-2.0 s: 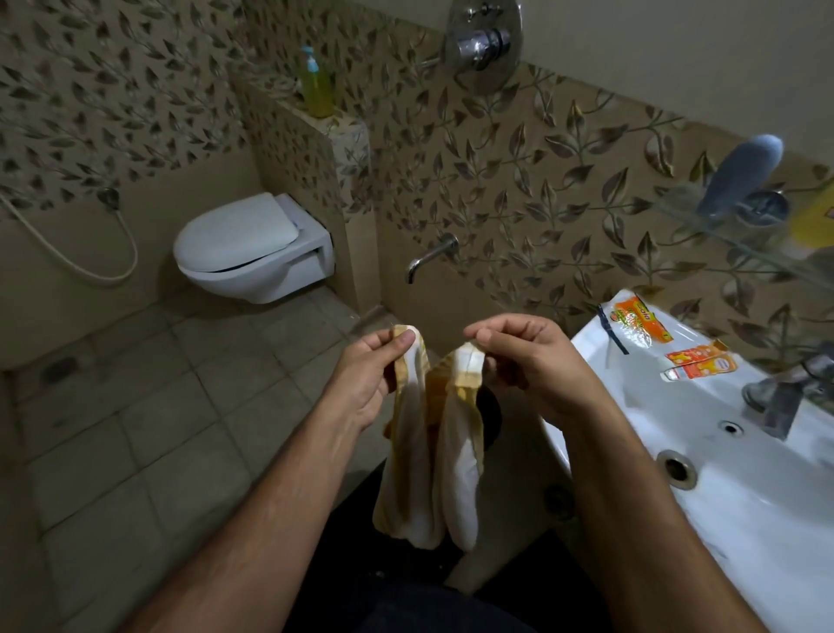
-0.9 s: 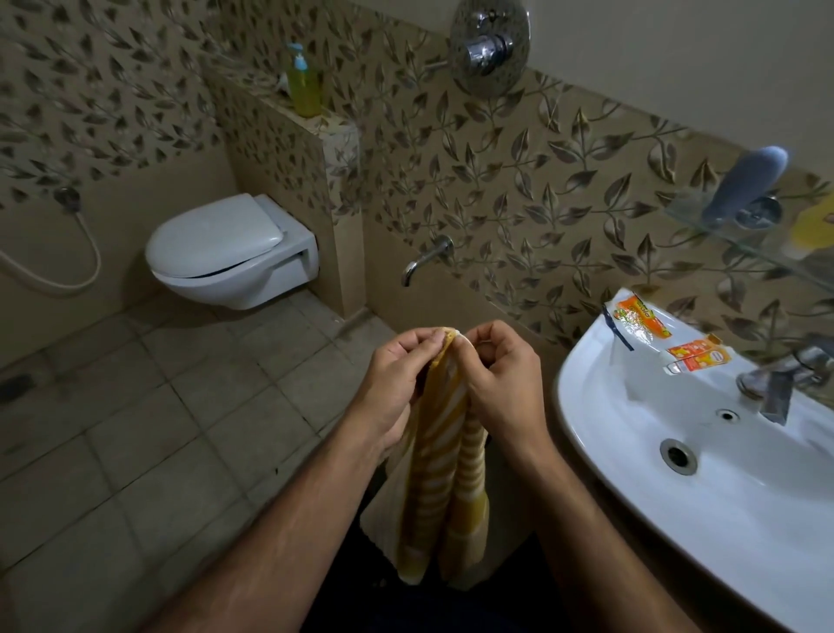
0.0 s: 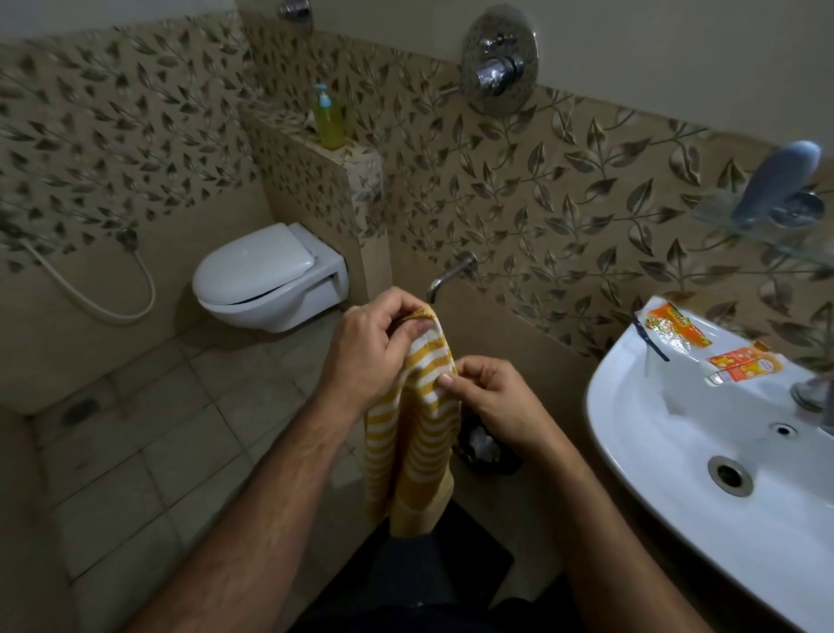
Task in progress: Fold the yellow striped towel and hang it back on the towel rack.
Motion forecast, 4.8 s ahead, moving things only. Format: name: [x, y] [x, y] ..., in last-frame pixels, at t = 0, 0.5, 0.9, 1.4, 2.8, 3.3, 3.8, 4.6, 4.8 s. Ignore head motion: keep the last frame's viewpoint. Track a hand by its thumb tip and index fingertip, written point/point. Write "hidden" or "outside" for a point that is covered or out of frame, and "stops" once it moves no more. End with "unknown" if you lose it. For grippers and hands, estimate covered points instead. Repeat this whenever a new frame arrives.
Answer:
yellow and white striped towel: [412, 428] [412, 429] [426, 452] [421, 446] [411, 451] [400, 479] [414, 505] [384, 437] [381, 447]
left hand: [428, 317]/[425, 315] [395, 298]/[392, 294] [412, 301]/[411, 297] [407, 305]/[408, 301] [357, 346]/[355, 347] [348, 377]/[345, 379] [394, 422]/[413, 394] [369, 322]/[379, 312] [369, 325]/[377, 314]
right hand: [439, 378]/[434, 386] [438, 356]/[434, 363] [434, 357]/[419, 351] [445, 358]/[438, 378] [430, 402]/[439, 420] [439, 397]/[440, 411] [397, 411]/[401, 418] [415, 385]/[399, 394] [389, 385]/[399, 374]

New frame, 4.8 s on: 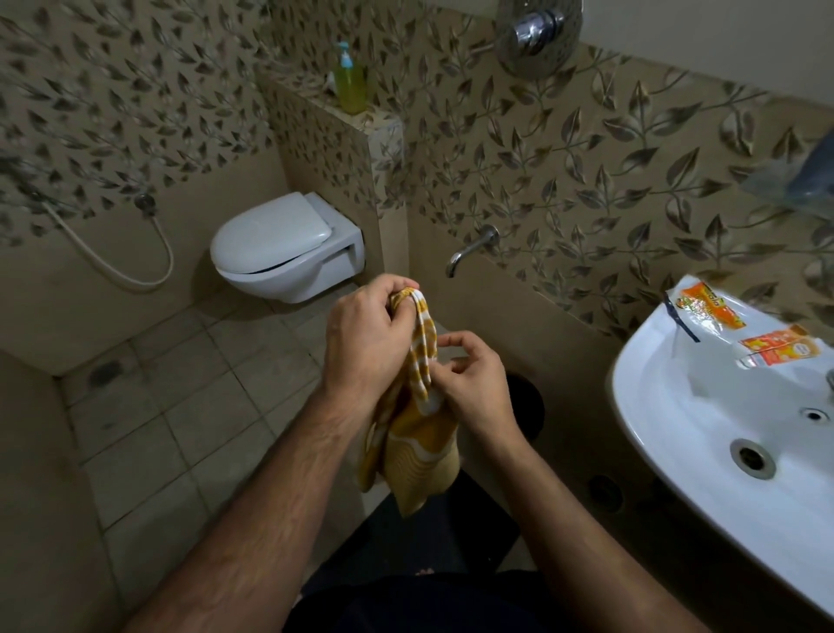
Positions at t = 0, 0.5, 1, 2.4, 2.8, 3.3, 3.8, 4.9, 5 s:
yellow and white striped towel: [413, 415] [438, 420] [443, 427] [454, 421] [458, 435] [457, 421] [457, 419] [453, 429] [446, 418]
left hand: [404, 293]/[412, 282] [374, 292]/[382, 284] [383, 306]/[391, 302] [442, 310]/[448, 305] [446, 311]/[452, 308] [426, 302]/[431, 299] [398, 285]/[399, 280] [457, 326]/[467, 325] [457, 323]/[467, 320]
right hand: [421, 354]/[430, 344] [467, 369]/[460, 382] [471, 373]/[476, 393] [458, 361]/[469, 342] [454, 331]/[476, 335] [505, 357]/[492, 373] [496, 349]/[486, 379] [459, 379]/[467, 375] [462, 376]/[461, 375]

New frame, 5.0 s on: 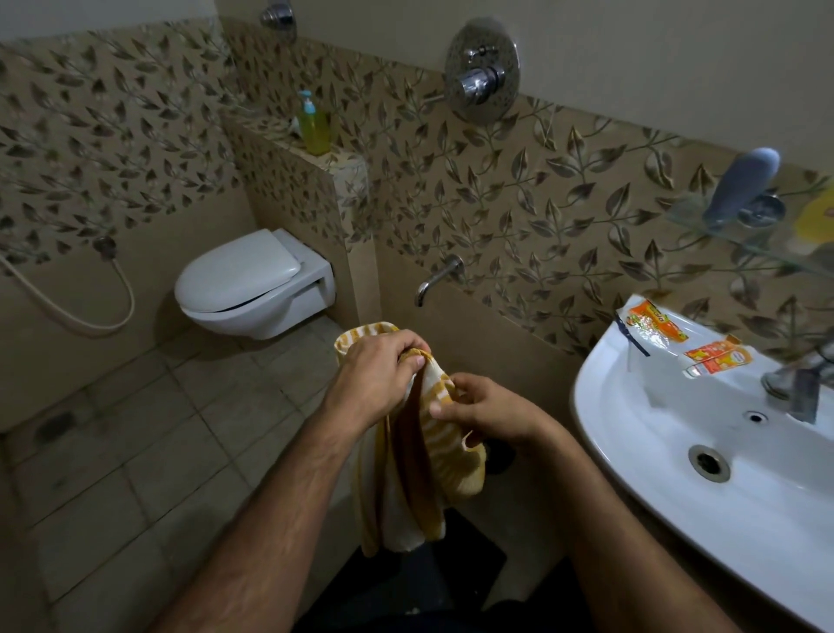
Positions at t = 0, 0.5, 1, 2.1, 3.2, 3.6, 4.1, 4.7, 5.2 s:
yellow and white striped towel: [414, 446] [412, 437] [426, 435] [404, 430] [406, 426] [414, 435] [434, 459] [429, 458] [421, 409]
left hand: [419, 352]/[430, 349] [414, 343]/[422, 341] [400, 320]/[406, 318] [396, 315]/[402, 314] [376, 312]/[382, 311] [363, 319]/[369, 316] [395, 378]/[389, 328] [422, 359]/[428, 361] [413, 324]/[423, 326]
right hand: [427, 403]/[428, 402] [448, 366]/[454, 366] [459, 377]/[445, 373] [421, 387]/[414, 369] [436, 388]/[446, 404] [441, 394]/[456, 380] [445, 369]/[444, 377] [439, 394]/[458, 363] [467, 364]/[439, 353]

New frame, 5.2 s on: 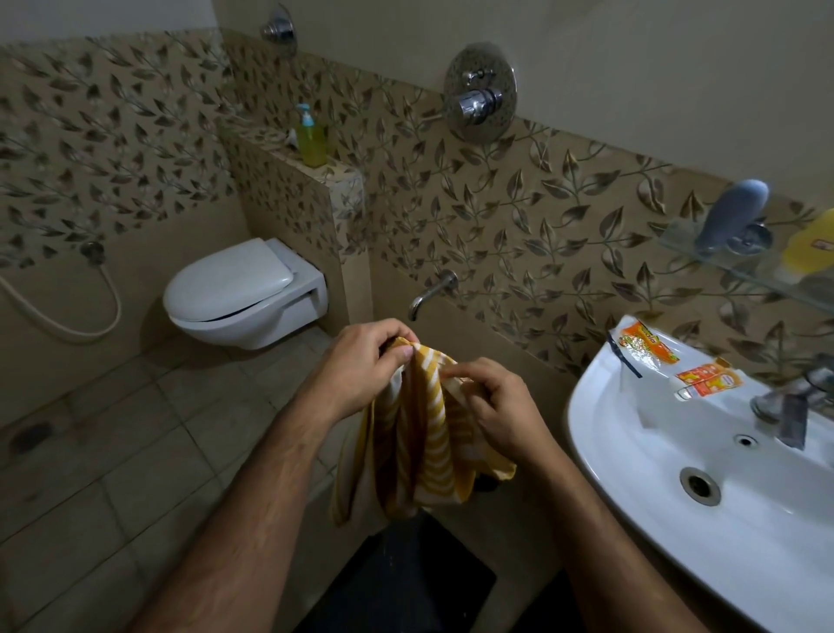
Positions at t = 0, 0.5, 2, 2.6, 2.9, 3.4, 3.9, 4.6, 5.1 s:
yellow and white striped towel: [417, 433] [408, 464] [425, 479] [423, 479] [414, 449] [405, 437] [411, 453] [402, 437] [430, 462]
left hand: [410, 346]/[420, 349] [403, 346]/[413, 348] [398, 383]/[394, 339] [417, 369]/[423, 375] [392, 350]/[398, 354] [369, 342]/[371, 346] [363, 337]/[366, 342] [362, 327]/[364, 331] [377, 359]/[372, 343]
right hand: [464, 388]/[436, 376] [407, 419]/[407, 410] [471, 382]/[463, 387] [440, 401]/[445, 388] [468, 404]/[464, 406] [477, 392]/[477, 388] [467, 396]/[450, 399] [450, 401]/[469, 408] [484, 370]/[474, 357]

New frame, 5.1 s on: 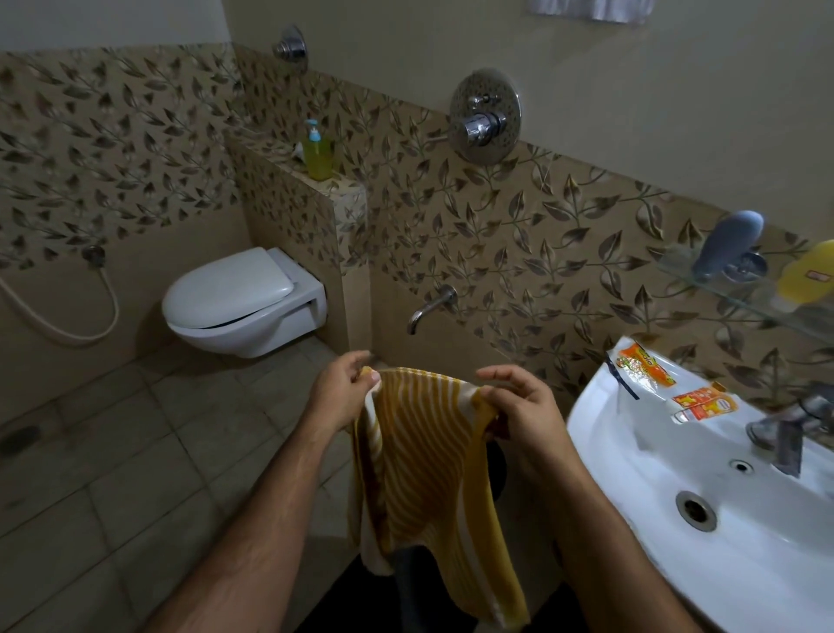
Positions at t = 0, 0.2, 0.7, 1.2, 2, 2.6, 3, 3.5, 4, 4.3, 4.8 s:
yellow and white striped towel: [427, 480] [433, 483] [414, 445] [427, 462] [436, 463] [413, 380] [406, 397] [416, 422] [436, 402] [437, 386] [441, 376]
left hand: [377, 374]/[372, 357] [353, 379]/[342, 374] [405, 357]/[405, 360] [434, 357]/[437, 358] [423, 349]/[431, 347] [395, 260]/[405, 261] [354, 258]/[365, 257] [292, 303]/[299, 297] [304, 280]/[312, 278] [304, 259]/[312, 259] [302, 238]/[310, 240]
right hand: [484, 389]/[475, 375] [508, 384]/[500, 374] [472, 395]/[473, 394] [429, 366]/[436, 369] [433, 386]/[436, 367] [476, 411]/[490, 404] [493, 429]/[499, 439] [553, 341]/[536, 340] [564, 319]/[556, 326] [559, 317]/[565, 329] [559, 259]/[544, 275]

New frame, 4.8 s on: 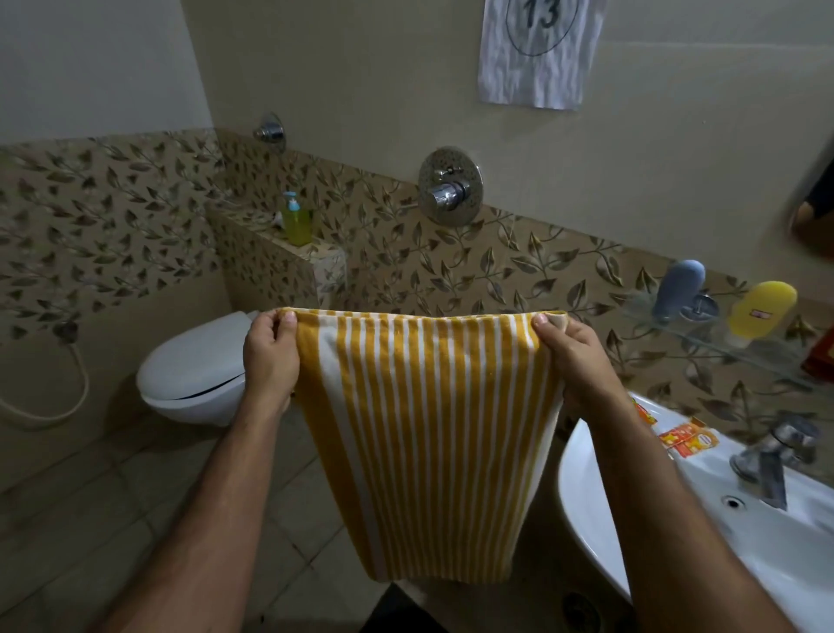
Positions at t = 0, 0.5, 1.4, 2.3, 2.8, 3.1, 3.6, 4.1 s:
yellow and white striped towel: [427, 437] [427, 429] [431, 374] [446, 410] [451, 407] [435, 417] [428, 403] [430, 410]
left hand: [285, 310]/[293, 310] [282, 294]/[298, 297] [382, 275]/[375, 292] [341, 251]/[341, 267] [276, 324]/[351, 343] [339, 338]/[351, 342] [361, 295]/[367, 303] [338, 293]/[335, 300]
right hand: [528, 317]/[516, 332] [519, 298]/[500, 315] [535, 325]/[527, 330] [579, 339]/[541, 332] [530, 252]/[517, 266] [550, 286]/[539, 296] [561, 342]/[543, 345] [563, 322]/[543, 324]

